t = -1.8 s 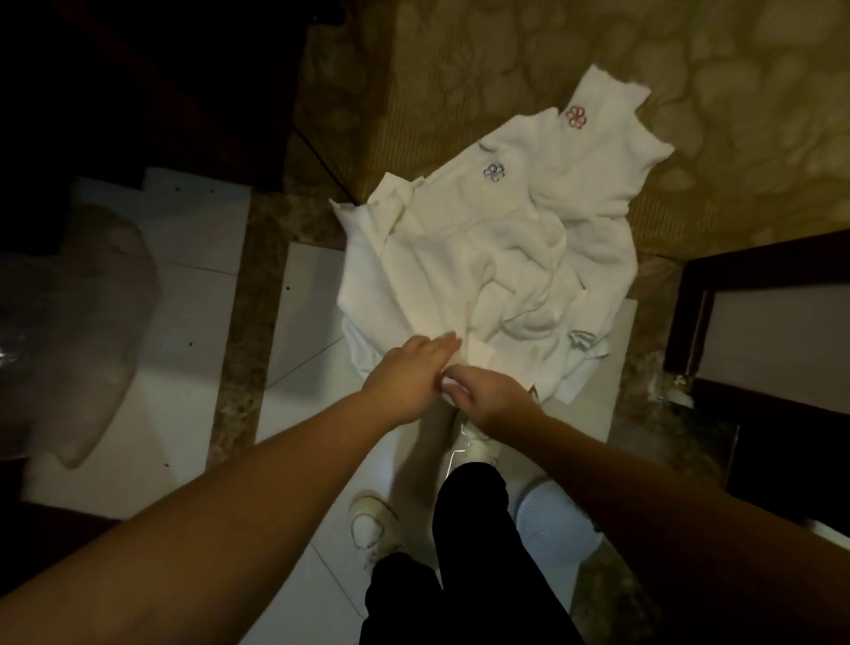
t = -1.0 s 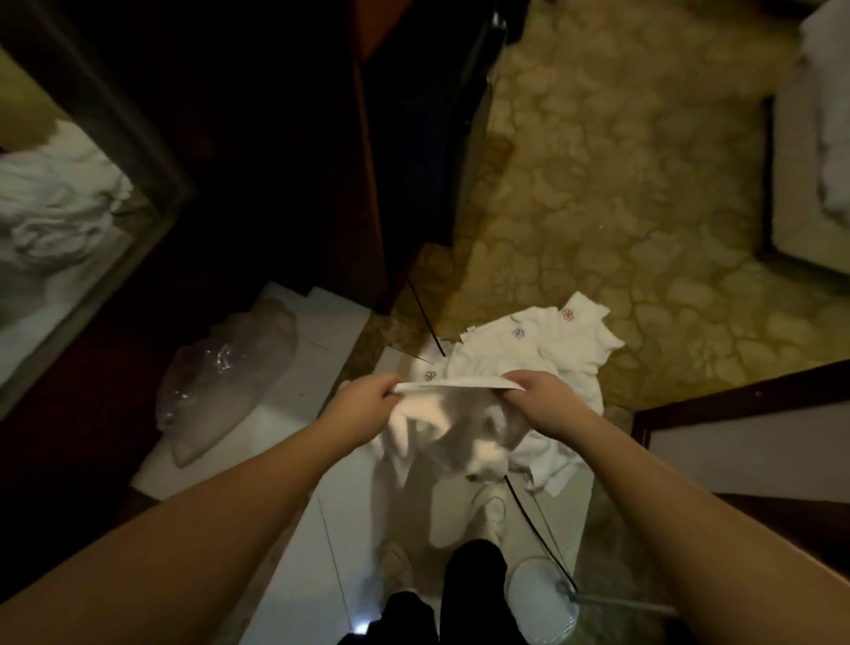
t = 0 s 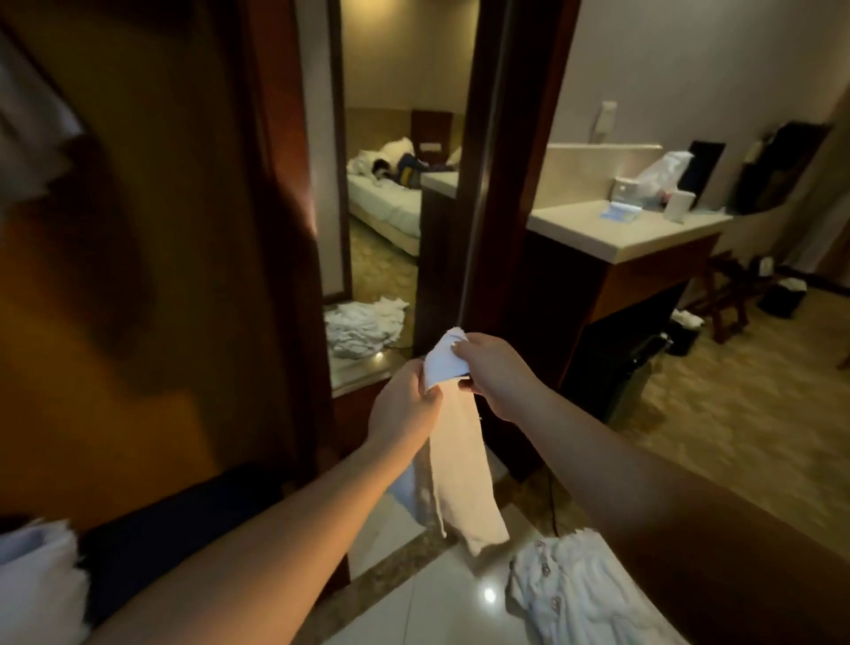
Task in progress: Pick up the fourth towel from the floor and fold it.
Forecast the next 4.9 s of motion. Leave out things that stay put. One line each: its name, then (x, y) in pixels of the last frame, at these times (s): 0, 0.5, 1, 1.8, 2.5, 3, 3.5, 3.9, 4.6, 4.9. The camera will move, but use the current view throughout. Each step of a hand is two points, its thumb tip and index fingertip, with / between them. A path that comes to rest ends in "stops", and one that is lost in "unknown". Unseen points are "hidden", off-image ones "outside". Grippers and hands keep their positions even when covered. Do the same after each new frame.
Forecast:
white towel with purple flower: (454, 452) (83, 594) outside outside hidden hidden hidden outside outside outside
left hand: (434, 383)/(432, 379) (106, 360)/(121, 350) outside unknown
right hand: (454, 345)/(443, 349) (77, 384)/(64, 338) outside outside outside unknown

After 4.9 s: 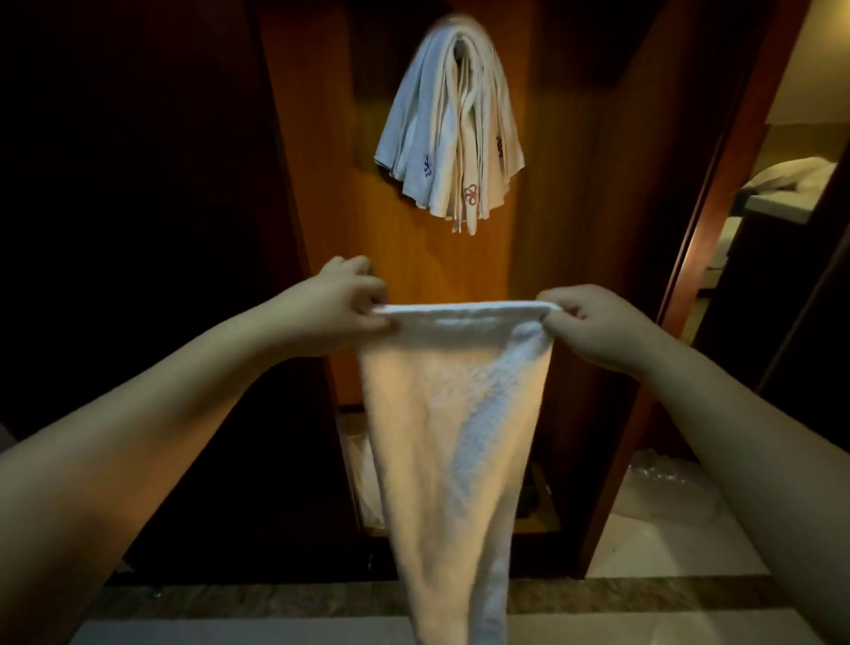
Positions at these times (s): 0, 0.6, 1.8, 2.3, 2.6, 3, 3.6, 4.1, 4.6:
white towel with purple flower: (454, 459) (454, 441) (456, 523) (446, 532) (445, 524) (458, 505) (481, 472) (444, 441) (425, 418)
left hand: (398, 320)/(384, 319) (381, 285)/(374, 289) (395, 380)/(413, 389) (445, 421)/(457, 410) (442, 426)/(462, 403) (468, 429)/(461, 387) (463, 359)/(457, 329) (441, 251)/(430, 254) (396, 220)/(384, 222)
right hand: (536, 313)/(537, 337) (564, 288)/(539, 277) (484, 384)/(486, 400) (454, 426)/(432, 428) (458, 412)/(423, 427) (461, 378)/(441, 400) (480, 302)/(447, 318) (494, 384)/(456, 393) (441, 426)/(453, 405)

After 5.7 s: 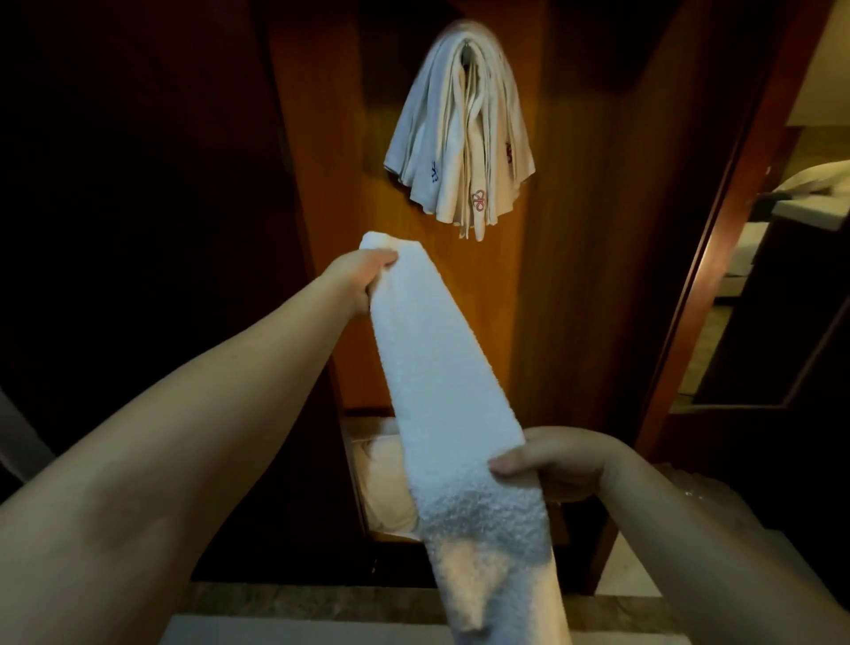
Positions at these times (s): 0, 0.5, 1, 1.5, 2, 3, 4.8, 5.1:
white towel with purple flower: (465, 459) (490, 369) (477, 268) (506, 287) (440, 263) (479, 305) (453, 141) (447, 136)
left hand: (403, 258)/(382, 265) (397, 295)/(407, 308) (486, 364)/(442, 308) (370, 383)/(376, 381) (300, 299)/(280, 249) (277, 374)/(288, 376) unknown
right hand: (479, 478)/(455, 471) (520, 285)/(488, 297) (474, 214)/(487, 225) (556, 196)/(564, 208) (585, 213)/(581, 216) (589, 269)/(566, 268) (496, 59)/(482, 101) (486, 102)/(485, 128)

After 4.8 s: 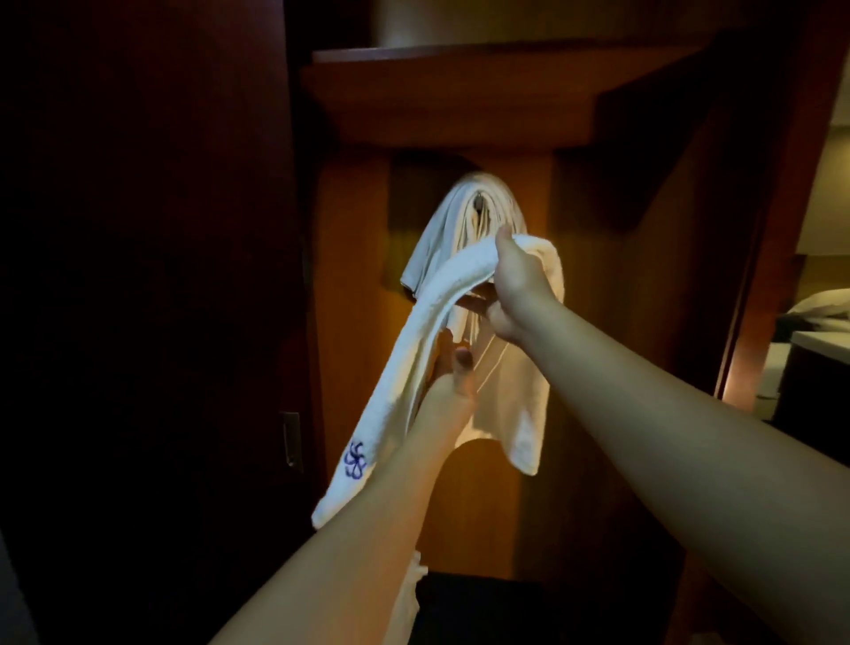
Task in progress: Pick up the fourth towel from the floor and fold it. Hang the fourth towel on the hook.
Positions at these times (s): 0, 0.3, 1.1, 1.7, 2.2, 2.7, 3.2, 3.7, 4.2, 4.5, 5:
white towel with purple flower: (458, 286) (454, 279) (470, 180) (481, 164) (472, 169) (483, 169) (478, 174) (471, 178) (463, 182) stops
right hand: (499, 225)/(487, 252) (491, 253)/(491, 270) (522, 161)/(529, 179) (540, 139)/(536, 153) (518, 144)/(519, 161) (544, 171)/(535, 181) (522, 205)/(509, 215) unknown

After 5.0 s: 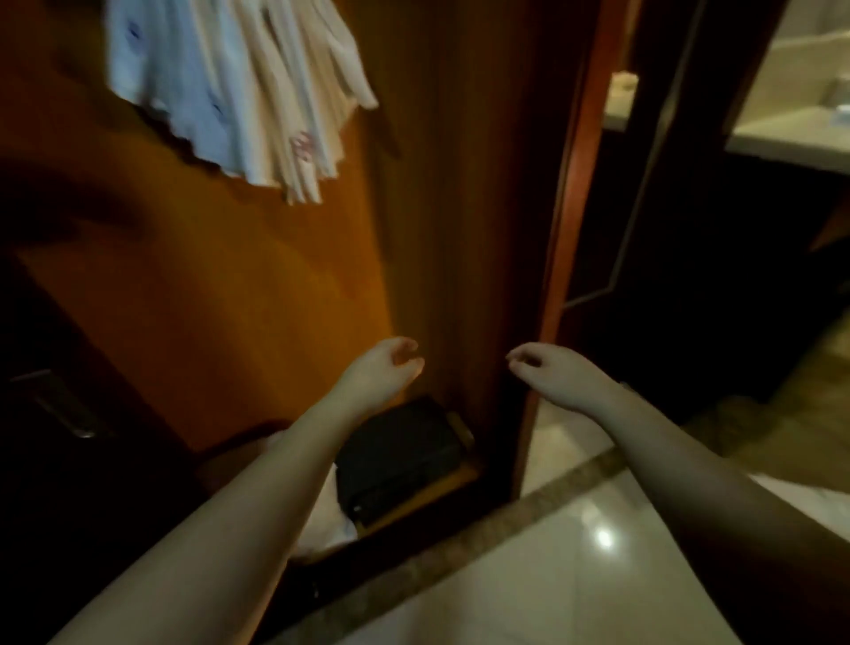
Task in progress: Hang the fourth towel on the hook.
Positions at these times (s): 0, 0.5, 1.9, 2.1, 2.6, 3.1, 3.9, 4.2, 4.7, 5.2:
white towel with small stain: hidden (803, 550) (803, 550) (803, 550) (804, 548) (828, 525) outside outside outside outside
left hand: (422, 355)/(413, 336) (668, 459)/(652, 443) (759, 471)/(751, 475) (751, 495)/(743, 498) (766, 516)/(760, 512) (811, 499)/(809, 504) outside outside outside outside/(839, 221)
right hand: (508, 361)/(502, 359) (763, 533)/(749, 530) (844, 540)/(843, 551) (832, 541)/(843, 554) (826, 551)/(827, 551) (839, 532)/(848, 537) outside outside outside outside

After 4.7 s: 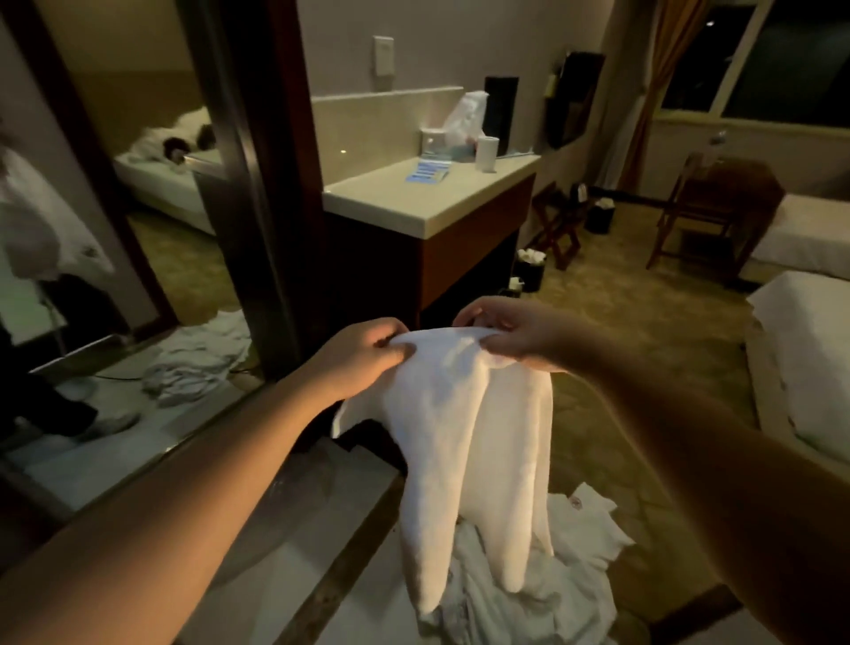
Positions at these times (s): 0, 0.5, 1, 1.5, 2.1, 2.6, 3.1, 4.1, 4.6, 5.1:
white towel with small stain: (458, 439) (312, 568) outside hidden hidden hidden hidden hidden hidden hidden
left hand: (414, 345)/(414, 353) (162, 478)/(142, 476) unknown
right hand: (482, 344)/(456, 327) (293, 425)/(302, 446) outside unknown

